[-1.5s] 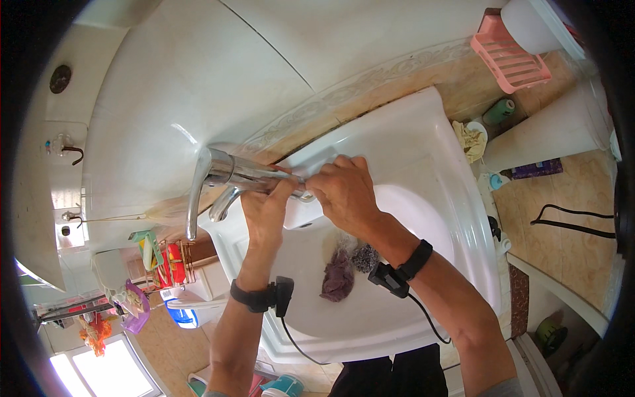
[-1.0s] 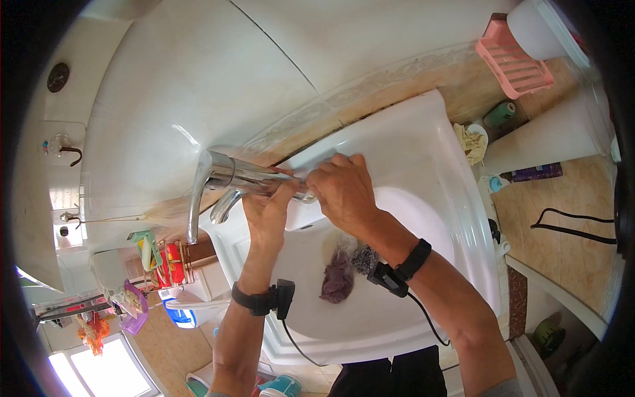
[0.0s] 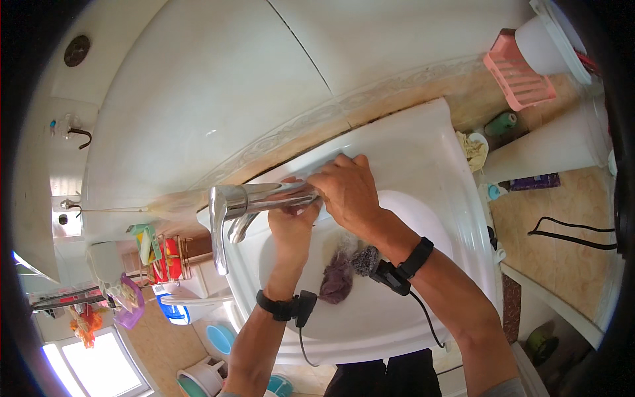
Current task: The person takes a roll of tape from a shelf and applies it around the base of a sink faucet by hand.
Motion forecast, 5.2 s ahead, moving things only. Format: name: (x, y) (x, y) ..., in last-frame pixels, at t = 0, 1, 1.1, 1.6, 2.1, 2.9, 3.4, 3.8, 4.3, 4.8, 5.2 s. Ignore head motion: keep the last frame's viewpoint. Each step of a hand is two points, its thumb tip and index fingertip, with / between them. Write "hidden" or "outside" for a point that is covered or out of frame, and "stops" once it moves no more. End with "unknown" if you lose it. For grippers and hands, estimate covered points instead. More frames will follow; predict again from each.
left hand: (320, 199)/(301, 177) (314, 190)/(293, 182) (312, 191)/(294, 181) (315, 190)/(301, 180) (318, 190)/(309, 181) (326, 187)/(312, 180) (324, 183)/(315, 181) (328, 186)/(321, 180) (328, 180)/(317, 176) stops
right hand: (324, 191)/(318, 184) (337, 197)/(333, 184) (334, 195)/(334, 186) (341, 190)/(343, 187) (341, 184)/(344, 182) (338, 181)/(344, 180) (338, 182)/(344, 180) (336, 179)/(341, 178) (334, 176)/(334, 177) (353, 181)/(351, 182) (347, 175)/(348, 177)

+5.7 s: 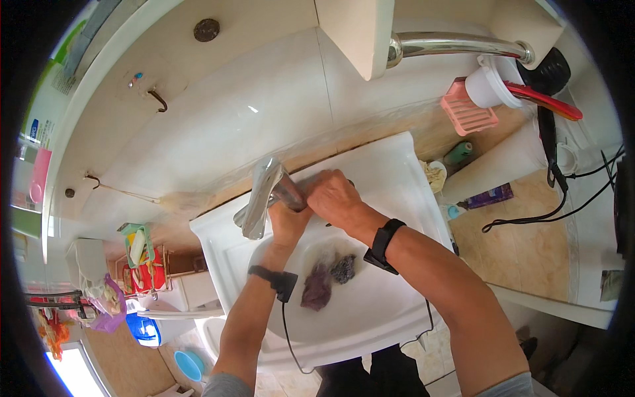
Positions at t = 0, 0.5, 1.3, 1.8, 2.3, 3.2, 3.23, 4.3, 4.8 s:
roll of clear tape: hidden hidden hidden hidden hidden (278, 216) (276, 216) hidden (328, 267)
left hand: (314, 197)/(304, 193) (313, 196)/(305, 198) (311, 196)/(304, 195) (307, 199)/(290, 184) (306, 200)/(284, 183) (292, 209)/(281, 186) (291, 208)/(280, 187) (305, 238)/(313, 236) (314, 257)/(319, 247)
right hand: (324, 194)/(325, 198) (321, 197)/(323, 199) (329, 186)/(333, 193) (329, 191)/(338, 192) (325, 189)/(333, 190) (322, 224)/(329, 225) (322, 225)/(328, 226) (324, 265)/(321, 244) (332, 269)/(332, 245)

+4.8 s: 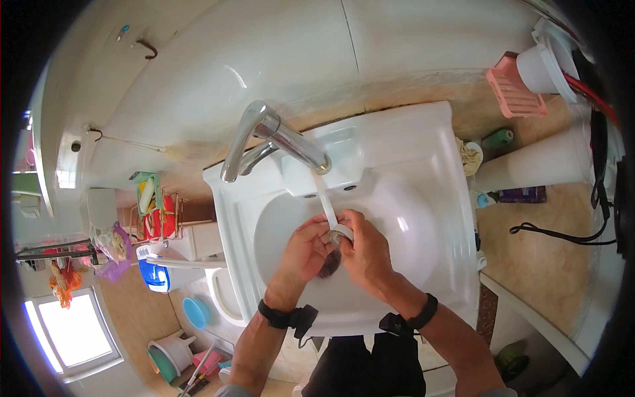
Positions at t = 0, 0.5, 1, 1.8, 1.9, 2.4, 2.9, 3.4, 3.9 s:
roll of clear tape: (338, 235) (336, 238) (329, 238) (333, 237) (337, 234) (341, 231) (357, 186) (353, 157) (364, 150)
left hand: (325, 222)/(333, 212) (325, 231)/(336, 219) (323, 224)/(328, 220) (328, 219)/(329, 213) (336, 215)/(335, 210) (338, 211)/(343, 209) (357, 186)/(360, 181) (359, 160)/(359, 161) (359, 156)/(346, 151)
right hand: (343, 237)/(346, 212) (342, 245)/(342, 216) (336, 248)/(340, 219) (383, 268)/(389, 253) (400, 274)/(404, 260) (418, 286)/(425, 270) (433, 302)/(439, 290) (429, 315)/(438, 305) (421, 321)/(432, 310)

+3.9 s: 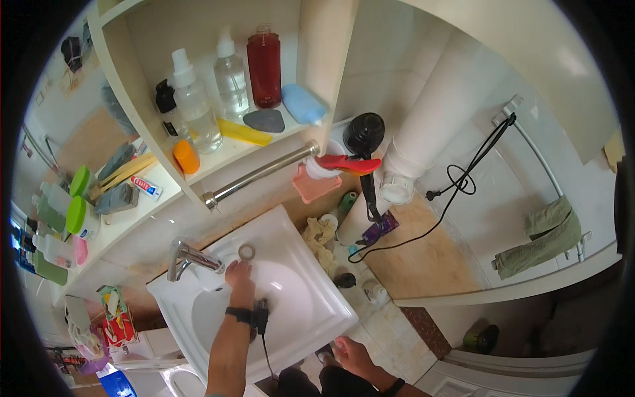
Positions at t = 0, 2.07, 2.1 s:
left hand: (246, 256)/(237, 255) (252, 330)/(249, 324) (254, 335)/(250, 329)
right hand: (332, 346)/(337, 337) (323, 345)/(320, 334) (323, 345)/(320, 335)

